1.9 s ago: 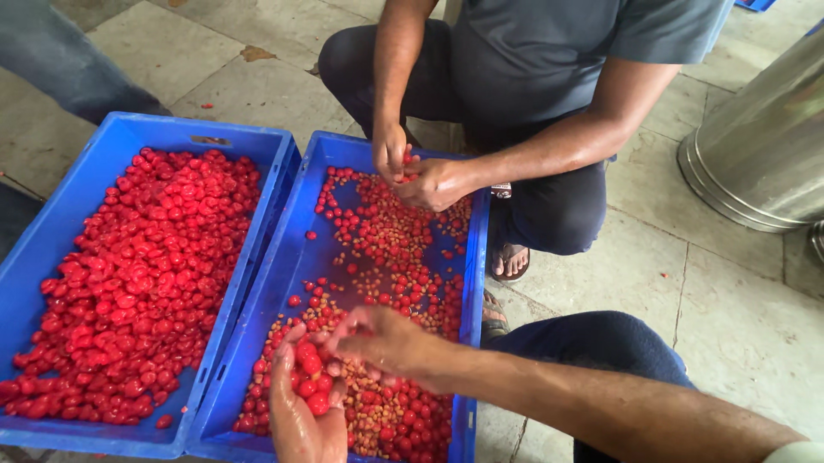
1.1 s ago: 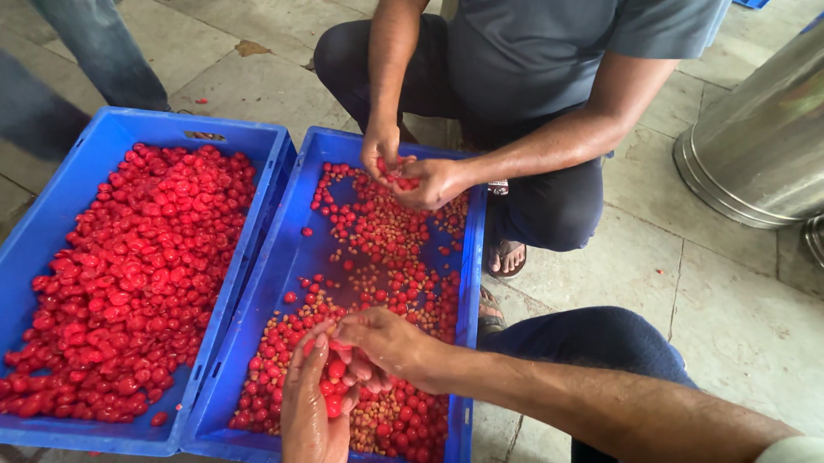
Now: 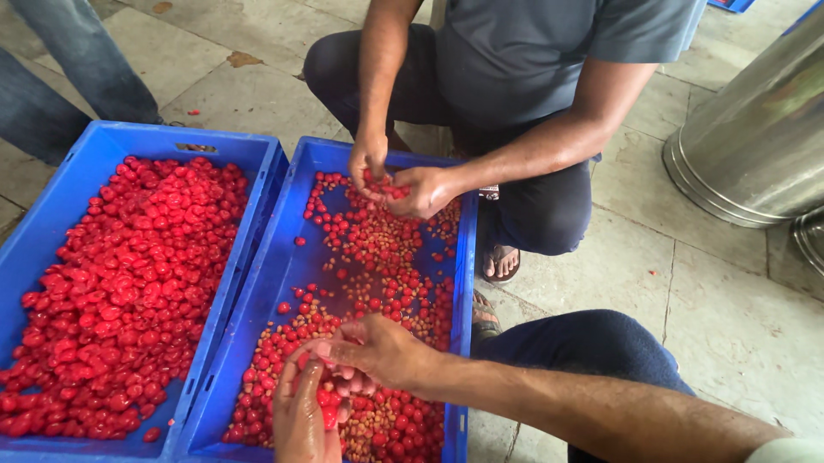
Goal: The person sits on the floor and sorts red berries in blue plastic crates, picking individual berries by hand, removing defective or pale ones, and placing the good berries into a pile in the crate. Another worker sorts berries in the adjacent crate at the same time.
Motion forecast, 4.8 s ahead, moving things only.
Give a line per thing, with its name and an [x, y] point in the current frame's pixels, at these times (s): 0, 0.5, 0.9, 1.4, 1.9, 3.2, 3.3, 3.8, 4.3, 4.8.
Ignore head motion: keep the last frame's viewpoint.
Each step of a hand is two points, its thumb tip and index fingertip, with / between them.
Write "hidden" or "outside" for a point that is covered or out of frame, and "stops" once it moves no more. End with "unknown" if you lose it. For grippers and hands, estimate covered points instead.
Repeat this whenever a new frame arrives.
first handful of red berries: [327, 396] [329, 398] [329, 399] [333, 397] [330, 399] [356, 376] [352, 370] [348, 362] [352, 353] [362, 361]
left hand: [312, 356]/[320, 344] [317, 356]/[328, 343] [325, 355]/[332, 344] [322, 361]/[329, 329] [322, 349]/[329, 339] [327, 338]/[340, 322] [323, 337]/[334, 321] [341, 329]/[345, 321] [349, 328]/[353, 316] [334, 317]/[361, 301]
right hand: [319, 346]/[337, 369] [331, 340]/[342, 364] [331, 352]/[346, 371] [327, 341]/[339, 356] [329, 340]/[342, 364] [345, 351]/[336, 324] [352, 336]/[351, 328] [359, 320]/[365, 337] [373, 305]/[382, 327] [376, 300]/[376, 312]

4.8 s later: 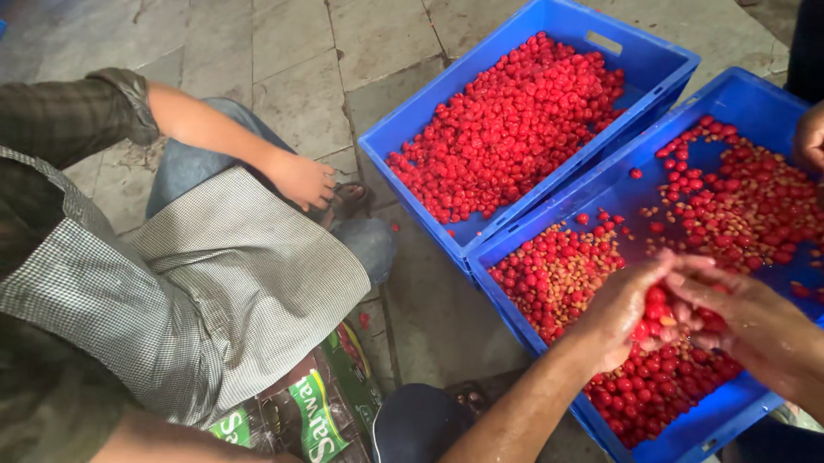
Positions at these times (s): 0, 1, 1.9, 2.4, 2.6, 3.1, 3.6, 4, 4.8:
first handful of red berries: [653, 314] [632, 300] [646, 300] [622, 299] [630, 312] [636, 311] [610, 295] [599, 297] [613, 300]
handful of pitted red berries: [709, 318] [702, 306] [712, 314] [716, 321] [685, 317] [699, 322] [707, 318] [700, 314] [706, 311]
left hand: [661, 258]/[700, 265] [655, 266]/[661, 266] [672, 274]/[670, 271] [620, 265]/[642, 260] [637, 267]/[649, 264] [654, 274]/[662, 275] [615, 257]/[646, 249] [604, 259]/[625, 257] [613, 271]/[640, 263]
right hand: [686, 277]/[671, 287] [696, 279]/[667, 282] [695, 276]/[685, 283] [700, 249]/[695, 294] [662, 288]/[650, 288] [677, 273]/[666, 300] [687, 265]/[682, 300] [672, 266]/[666, 295] [684, 263]/[676, 284]

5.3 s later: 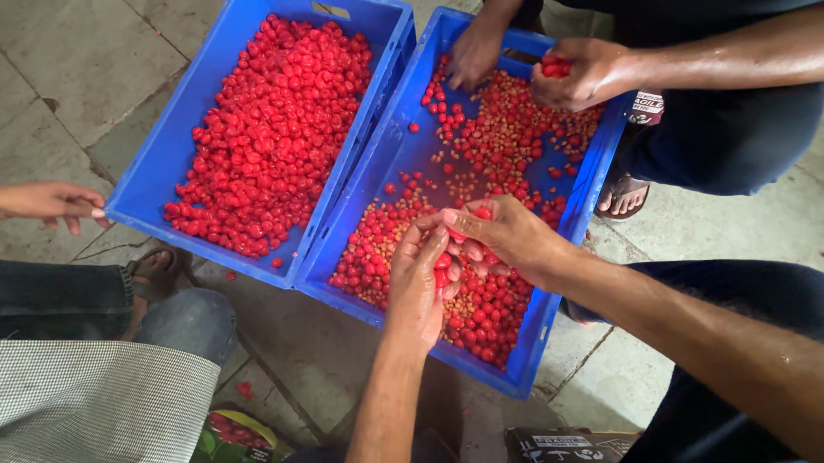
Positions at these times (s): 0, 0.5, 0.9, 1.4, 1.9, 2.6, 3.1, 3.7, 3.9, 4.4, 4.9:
first handful of red berries: [442, 266] [423, 259] [416, 259] [428, 260] [433, 258] [429, 266] [423, 257] [422, 261] [435, 272] [445, 256] [423, 256]
handful of pitted red berries: [479, 240] [486, 235] [481, 243] [478, 249] [480, 246] [478, 263] [491, 257] [490, 254] [486, 268] [488, 252] [485, 243]
left hand: [440, 229]/[446, 220] [415, 226]/[429, 213] [397, 221]/[421, 209] [432, 229]/[438, 221] [425, 224]/[434, 201] [416, 227]/[426, 222] [415, 229]/[438, 210] [409, 229]/[429, 208] [420, 222]/[435, 208] [447, 229]/[454, 220] [411, 228]/[426, 212]
right hand: [449, 212]/[461, 243] [464, 192]/[469, 224] [448, 213]/[461, 240] [460, 220]/[451, 234] [445, 220]/[450, 242] [453, 235]/[441, 261] [449, 212]/[472, 252] [444, 218]/[463, 239] [442, 242]/[442, 248] [454, 214]/[464, 238] [469, 202]/[466, 231]

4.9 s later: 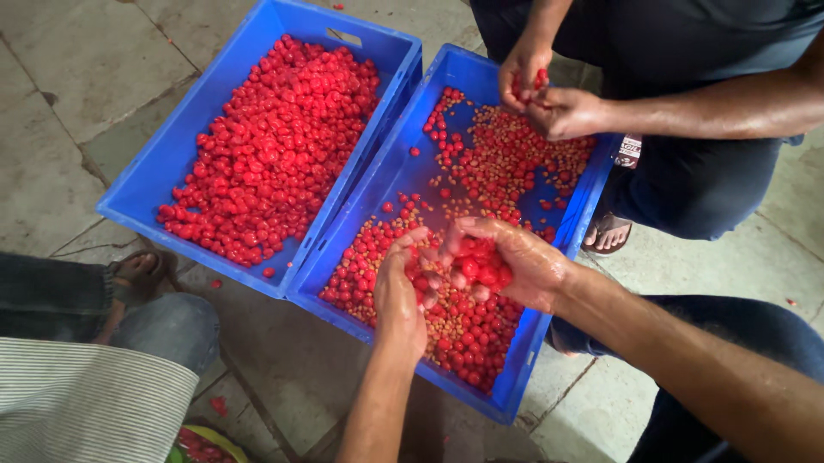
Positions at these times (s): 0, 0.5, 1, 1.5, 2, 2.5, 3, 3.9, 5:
first handful of red berries: [418, 273] [437, 279] [430, 265] [420, 270] [431, 275] [435, 285] [429, 277] [433, 269] [412, 268]
handful of pitted red berries: [482, 264] [480, 279] [481, 276] [479, 267] [473, 270] [478, 272] [482, 275] [469, 295] [478, 274]
left hand: [409, 245]/[424, 231] [439, 248]/[445, 239] [446, 241]/[449, 243] [409, 239]/[424, 228] [437, 243]/[448, 236] [438, 243]/[452, 241] [423, 245]/[430, 240] [421, 236]/[442, 218] [409, 246]/[423, 234]
right hand: [468, 223]/[463, 251] [453, 238]/[450, 259] [458, 230]/[458, 269] [464, 225]/[456, 252] [447, 239]/[454, 263] [453, 232]/[462, 258] [452, 236]/[456, 261] [436, 269]/[432, 275] [459, 241]/[449, 257]

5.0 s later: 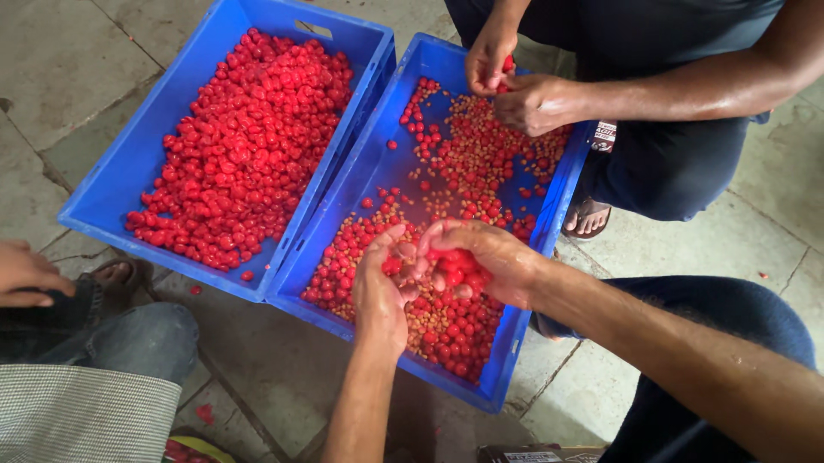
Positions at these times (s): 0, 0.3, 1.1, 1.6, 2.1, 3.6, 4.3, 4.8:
first handful of red berries: [394, 265] [413, 271] hidden hidden hidden hidden hidden hidden
left hand: [389, 243]/[403, 230] [405, 238]/[419, 214] [403, 244]/[418, 237] [417, 250]/[428, 246] [419, 253]/[434, 247] [439, 249]/[437, 231] [421, 232]/[427, 220] [410, 235]/[420, 229]
right hand: [439, 236]/[429, 252] [426, 249]/[418, 254] [418, 253]/[418, 267] [432, 243]/[437, 272] [430, 238]/[432, 265] unknown

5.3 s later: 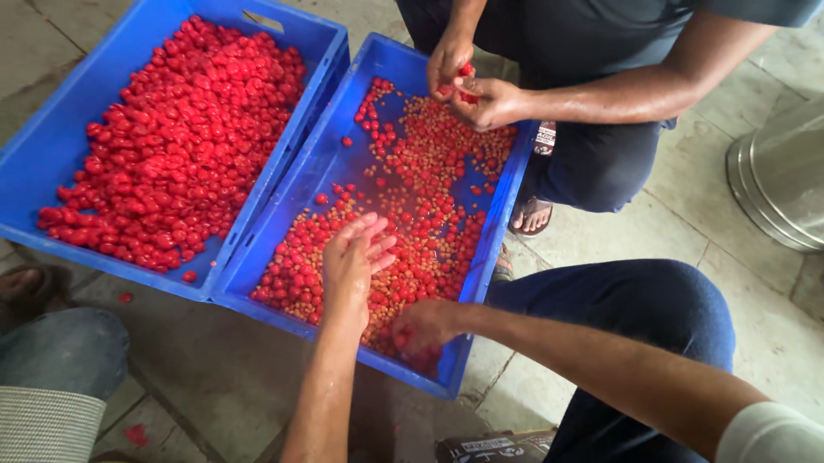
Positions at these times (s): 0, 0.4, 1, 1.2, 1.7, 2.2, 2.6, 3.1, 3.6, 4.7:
second handful of red berries: [409, 340] [410, 329] [401, 292] [396, 208] [360, 218] [374, 235] [370, 246] [384, 258] [380, 256] [347, 271]
left hand: [362, 228]/[372, 219] [378, 239]/[375, 246] [283, 207]/[263, 200] [326, 213]/[359, 197] [319, 192]/[344, 181] [352, 202]/[363, 196] [357, 210]/[363, 201] [376, 217]/[387, 218] [379, 224]/[382, 217] [343, 227]/[340, 222]
right hand: [408, 356]/[409, 351] [392, 335]/[393, 334] [385, 267]/[382, 269] [403, 183]/[392, 190] [375, 159]/[352, 187] [379, 196]/[383, 213] [385, 202]/[369, 203] [392, 209]/[376, 217] [394, 207]/[401, 234] [351, 209]/[347, 237]

